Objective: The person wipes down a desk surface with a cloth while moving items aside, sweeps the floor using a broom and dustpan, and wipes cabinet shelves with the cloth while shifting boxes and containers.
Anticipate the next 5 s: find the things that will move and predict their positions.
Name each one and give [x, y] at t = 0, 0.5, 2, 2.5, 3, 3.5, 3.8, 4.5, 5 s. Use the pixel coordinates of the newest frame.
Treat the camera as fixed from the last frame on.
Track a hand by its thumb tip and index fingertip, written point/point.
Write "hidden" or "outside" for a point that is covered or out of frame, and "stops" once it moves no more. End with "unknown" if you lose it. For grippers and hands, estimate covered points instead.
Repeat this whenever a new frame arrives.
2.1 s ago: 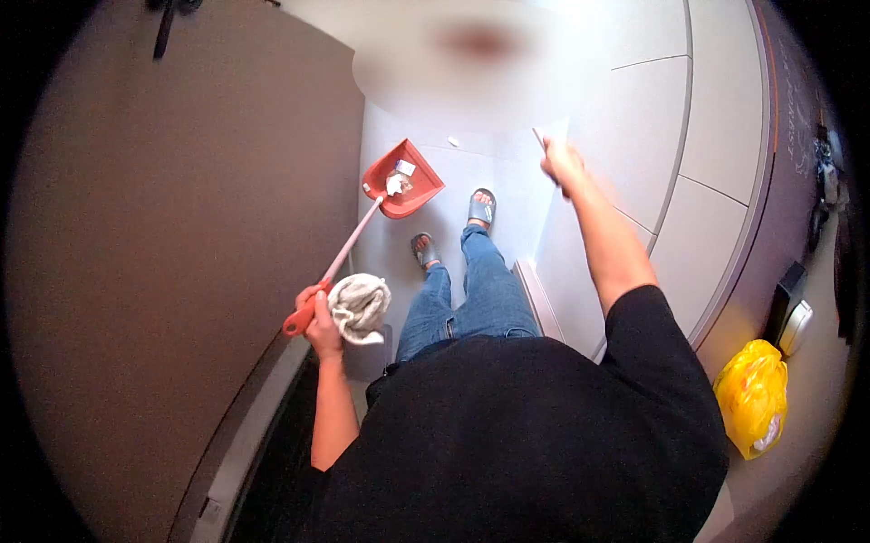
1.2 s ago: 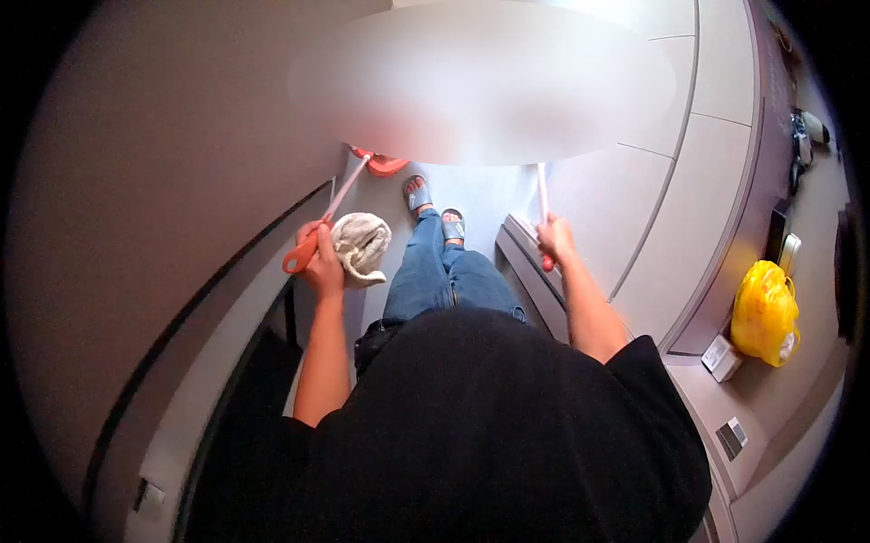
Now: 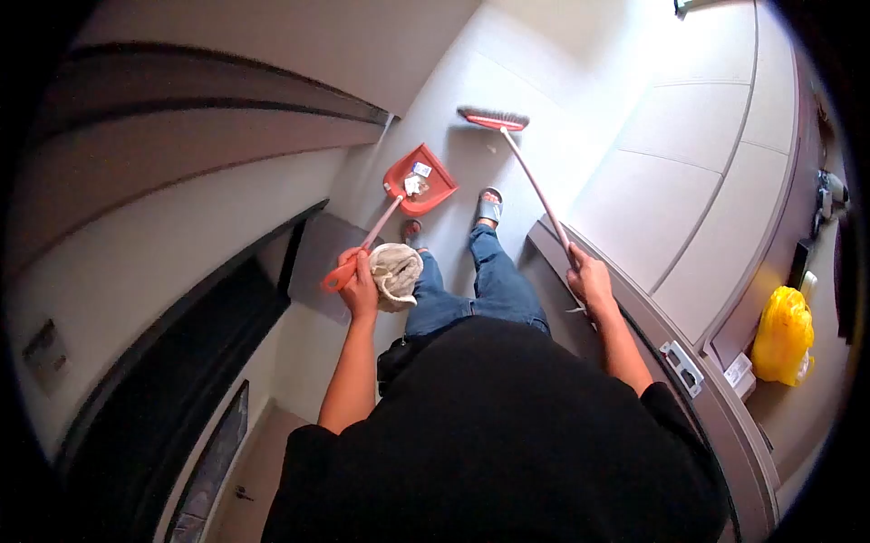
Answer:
red long-handled dustpan: [419, 182] [423, 188] [419, 220] [412, 229] [444, 218] [487, 212] [518, 215] [515, 214] [536, 236]
red broom: [533, 183] [518, 165] [539, 243] [472, 288] [543, 295] [528, 300] [586, 227] [576, 283] [580, 269]
off-white cloth: [394, 274] [394, 275] [396, 284] [396, 281] [391, 280] [388, 278] [420, 284] [410, 285] [433, 293]
left hand: [360, 251]/[360, 250] [364, 251]/[363, 248] [379, 247]/[375, 244] [381, 242]/[377, 239] [379, 245]/[376, 240] [364, 243]/[364, 239] [398, 244]/[394, 240] [388, 246]/[386, 240] [424, 255]/[419, 247]
right hand: [577, 267]/[572, 243] [561, 219]/[551, 205] [544, 328]/[551, 301] [499, 364]/[500, 341] [538, 371]/[545, 349] [529, 367]/[531, 350] [575, 283]/[579, 269] [574, 360]/[579, 345] [589, 325]/[585, 313]

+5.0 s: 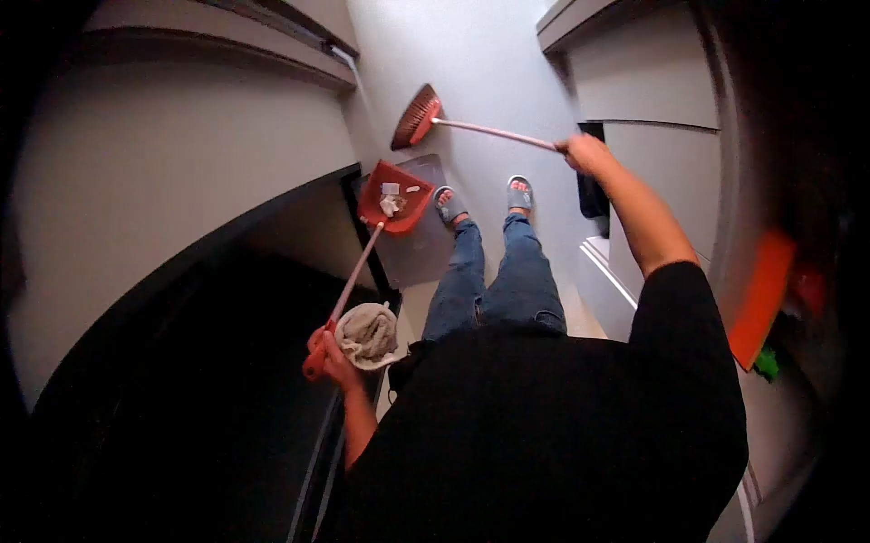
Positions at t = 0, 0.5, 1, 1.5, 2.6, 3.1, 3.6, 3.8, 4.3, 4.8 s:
red long-handled dustpan: [394, 198] [409, 218] [412, 217] [417, 219] [465, 252] [441, 295] [389, 277] [376, 274] [386, 253] [331, 176]
red broom: [496, 132] [548, 207] [542, 202] [521, 209] [529, 259] [495, 379] [373, 380] [340, 355] [314, 324] [282, 290]
off-white cloth: [367, 335] [368, 344] [367, 338] [366, 335] [378, 326] [347, 338] [314, 279] [317, 268] [343, 244] [252, 202]
left hand: [324, 333]/[324, 328] [327, 338]/[325, 333] [329, 335]/[328, 329] [328, 333]/[328, 329] [354, 307]/[355, 301] [342, 318]/[344, 310] [330, 266]/[335, 254] [335, 262]/[339, 253] [370, 255]/[380, 240] [275, 206]/[293, 175]
right hand: [571, 156]/[557, 150] [600, 275]/[597, 260] [578, 259]/[576, 247] [561, 280]/[553, 260] [530, 316]/[534, 301] [479, 419]/[483, 415] [336, 404]/[343, 401] [302, 375]/[306, 377] [285, 360]/[287, 360] [262, 330]/[272, 338]

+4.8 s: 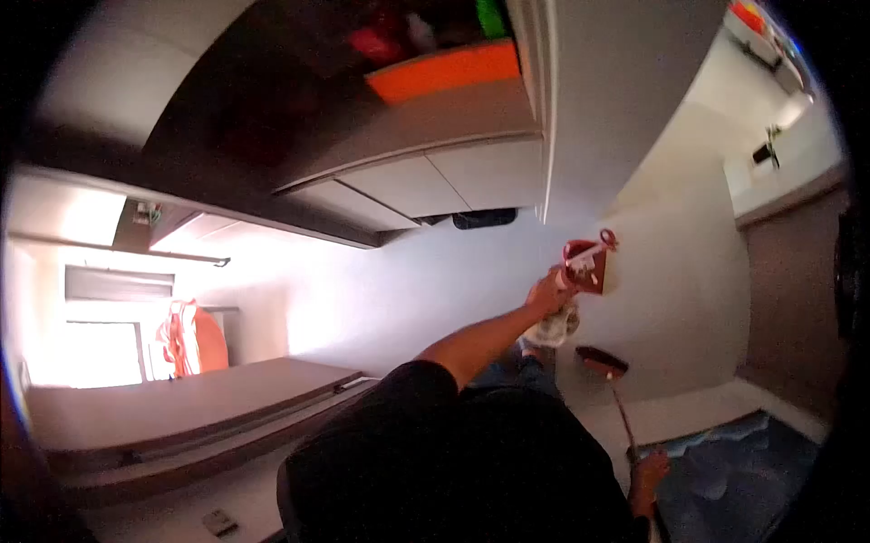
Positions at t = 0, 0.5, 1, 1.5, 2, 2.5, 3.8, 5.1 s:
off-white cloth: [552, 326] [429, 321] [449, 274] [412, 230] [379, 142] [372, 118] [330, 110] [303, 118]
red gift bag with black handles: hidden hidden hidden [255, 120] [255, 120] [275, 129] [225, 149] [226, 184]
pink paper bag: hidden hidden hidden [313, 82] [313, 82] [313, 82] [313, 82] [275, 87]
left hand: [578, 285]/[558, 264] [393, 281]/[413, 284] [232, 492]/[205, 507] [233, 493]/[215, 508] [235, 131]/[201, 124] [251, 164]/[252, 155] [208, 172]/[203, 169] [230, 209]/[224, 210]
right hand: [645, 458]/[658, 450] [422, 316]/[422, 284] [436, 272]/[446, 257] [410, 228]/[423, 205] [397, 158]/[379, 132] [373, 128]/[383, 111] [333, 123]/[336, 109] [308, 114]/[309, 101]

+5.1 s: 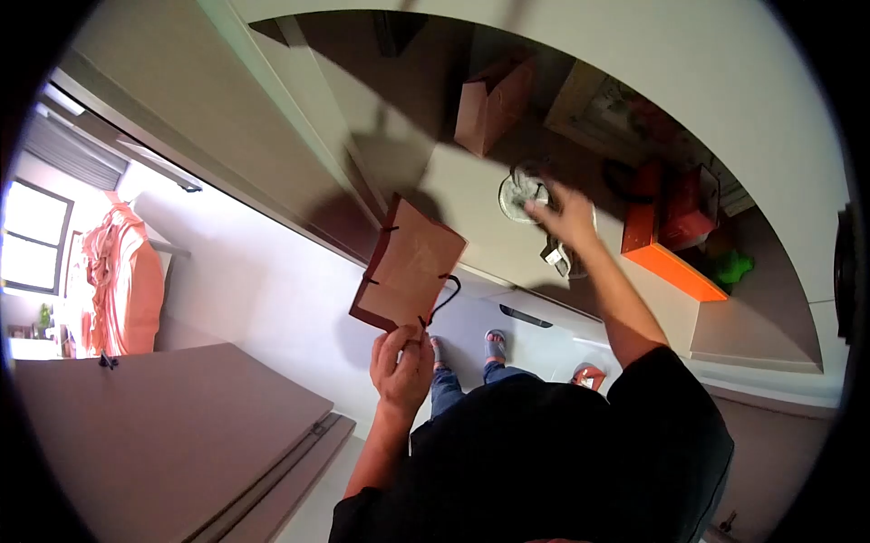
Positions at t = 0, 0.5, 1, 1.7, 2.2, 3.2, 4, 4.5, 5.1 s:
off-white cloth: [527, 198] [511, 230] [532, 175] [645, 318] [653, 319] [643, 327] [654, 416] [679, 318] [694, 284]
red gift bag with black handles: [408, 266] [445, 172] [462, 160] [514, 161] stops
orange box of bottles: [677, 248] [677, 248] [677, 248] [677, 248] [677, 248] [677, 248] [667, 258] [593, 256] [573, 261]
left hand: [420, 334]/[418, 342] [455, 230]/[452, 228] [485, 218]/[474, 187] [504, 261]/[481, 229] [644, 294]/[634, 300] [594, 227]/[586, 240] [620, 222]/[614, 227] [493, 252]/[491, 247] [453, 275]/[448, 270]
right hand: [542, 204]/[548, 182] [484, 215]/[481, 198] [531, 124]/[540, 110] [633, 330]/[641, 327] [641, 334]/[652, 326] [633, 343]/[645, 338] [651, 420]/[655, 421] [672, 327]/[682, 324] [633, 189]/[646, 179]

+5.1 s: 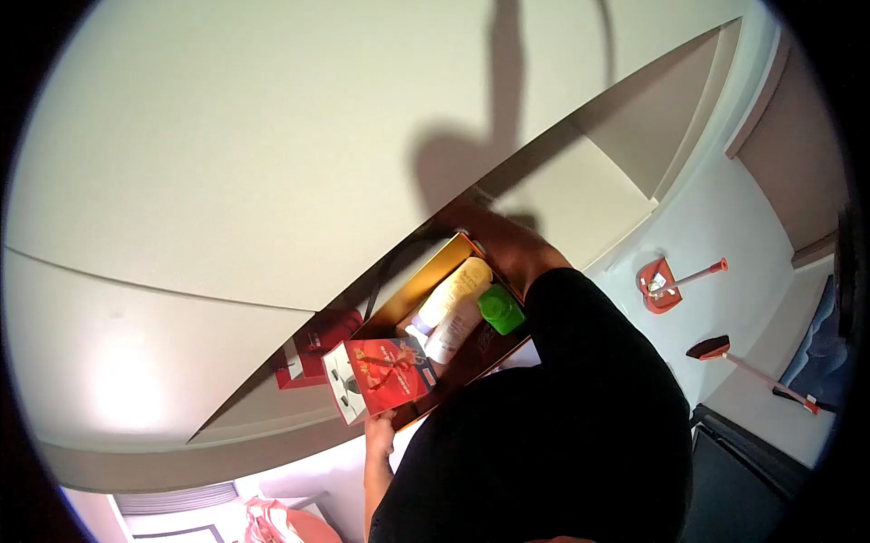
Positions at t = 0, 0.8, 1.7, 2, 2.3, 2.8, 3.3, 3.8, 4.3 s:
off-white cloth: [561, 173] [542, 118] [551, 168] [669, 270] [663, 326] [675, 340] [668, 338] [472, 341] [399, 328]
red gift bag with black handles: [310, 350] [310, 350] [310, 350] [310, 350] [310, 350] [310, 350] [310, 350] [310, 350] [292, 399]
orange box of bottles: [438, 323] [435, 332] [439, 331] [446, 325] [494, 248] [522, 180] [521, 183] [516, 192] [516, 192]
left hand: [391, 410]/[391, 406] [389, 415]/[392, 408] [388, 409]/[393, 407] [392, 402]/[396, 396] [421, 306]/[423, 301] [454, 220]/[459, 219] [450, 217]/[451, 215] [422, 385]/[423, 376] [347, 390]/[307, 411]
right hand: [438, 197]/[435, 175] [546, 136]/[552, 119] [563, 187]/[559, 168] [665, 286]/[674, 272] [664, 334]/[670, 323] [676, 349]/[683, 339] [668, 345]/[674, 334] [482, 361]/[481, 343] [415, 342]/[408, 326]

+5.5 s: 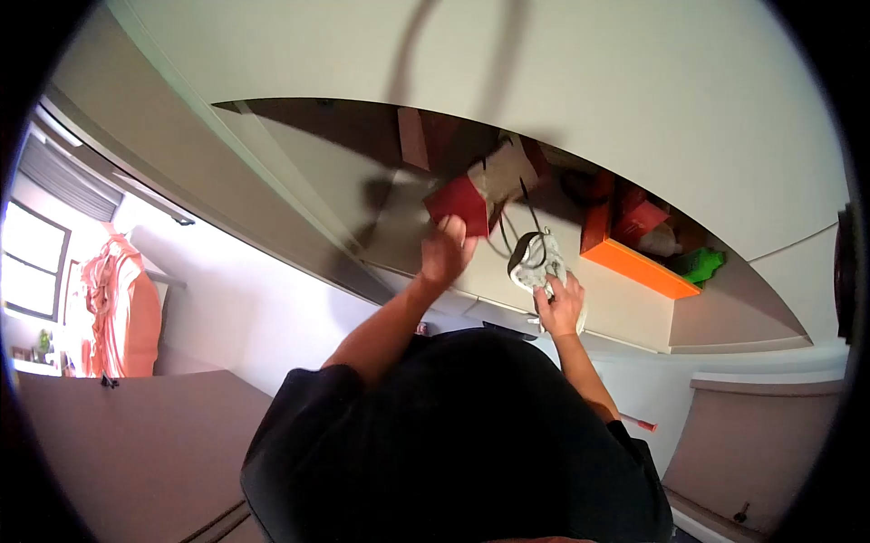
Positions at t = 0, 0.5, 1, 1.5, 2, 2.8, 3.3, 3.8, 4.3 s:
off-white cloth: [540, 263] [542, 264] [523, 222] [389, 259] [550, 287] [333, 282] [351, 272] [474, 293] [403, 278]
red gift bag with black handles: [485, 186] [467, 145] [433, 133] stops
left hand: [471, 236]/[461, 232] [498, 161]/[484, 138] [397, 321]/[395, 322] [354, 312]/[353, 308] [379, 313]/[377, 306] [326, 384]/[326, 378] [312, 386]/[312, 380] [315, 359]/[315, 352] [336, 363]/[338, 354]
right hand: [539, 290]/[548, 276] [540, 288]/[549, 276] [518, 232]/[530, 222] [397, 283]/[396, 265] [536, 306]/[553, 292] [332, 290]/[336, 257] [347, 285]/[356, 261] [484, 315]/[488, 297] [402, 297]/[395, 275]

